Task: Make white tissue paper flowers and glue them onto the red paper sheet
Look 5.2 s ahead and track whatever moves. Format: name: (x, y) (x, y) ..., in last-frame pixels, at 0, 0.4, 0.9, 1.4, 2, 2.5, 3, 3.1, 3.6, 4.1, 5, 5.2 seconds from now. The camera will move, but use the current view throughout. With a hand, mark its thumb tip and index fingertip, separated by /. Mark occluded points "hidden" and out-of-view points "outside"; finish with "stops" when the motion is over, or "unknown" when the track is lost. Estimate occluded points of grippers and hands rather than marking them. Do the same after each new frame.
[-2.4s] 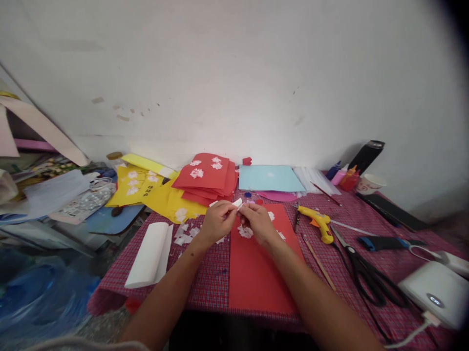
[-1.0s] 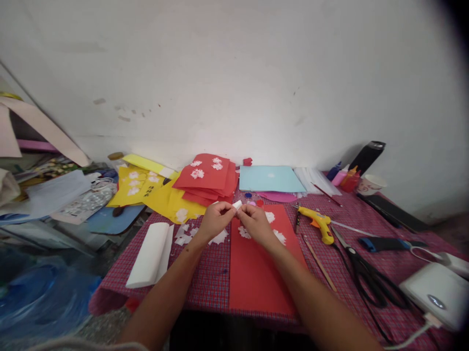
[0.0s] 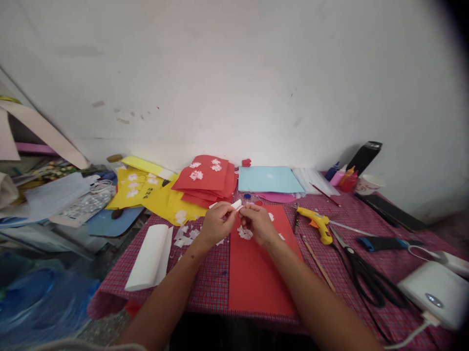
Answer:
left hand: (233, 212)/(237, 216) (234, 212)/(237, 216) (234, 213)/(237, 216) (235, 212)/(238, 215) (234, 211)/(237, 214) (234, 211)/(237, 215) (234, 210)/(234, 216) (234, 210)/(234, 216) (234, 209)/(234, 215) (235, 210)/(233, 218) (232, 208)/(233, 214) (229, 206)/(229, 209)

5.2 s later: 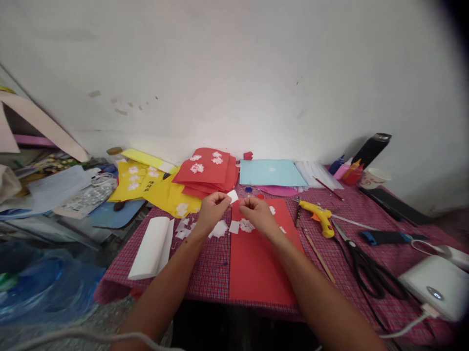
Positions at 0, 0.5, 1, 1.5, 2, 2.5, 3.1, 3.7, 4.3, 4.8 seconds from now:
small white tissue square: (234, 227) (233, 227) (231, 222) (236, 206) (234, 203) hidden hidden hidden hidden hidden
left hand: (230, 200)/(230, 203) (225, 199)/(226, 192) (226, 201)/(230, 198) (233, 199)/(236, 205) (234, 202)/(236, 203) (235, 205)/(240, 203) stops
right hand: (242, 209)/(242, 212) (235, 226)/(234, 219) (238, 218)/(237, 220) (241, 203)/(244, 206) (242, 203)/(246, 209) (239, 205)/(240, 206) stops

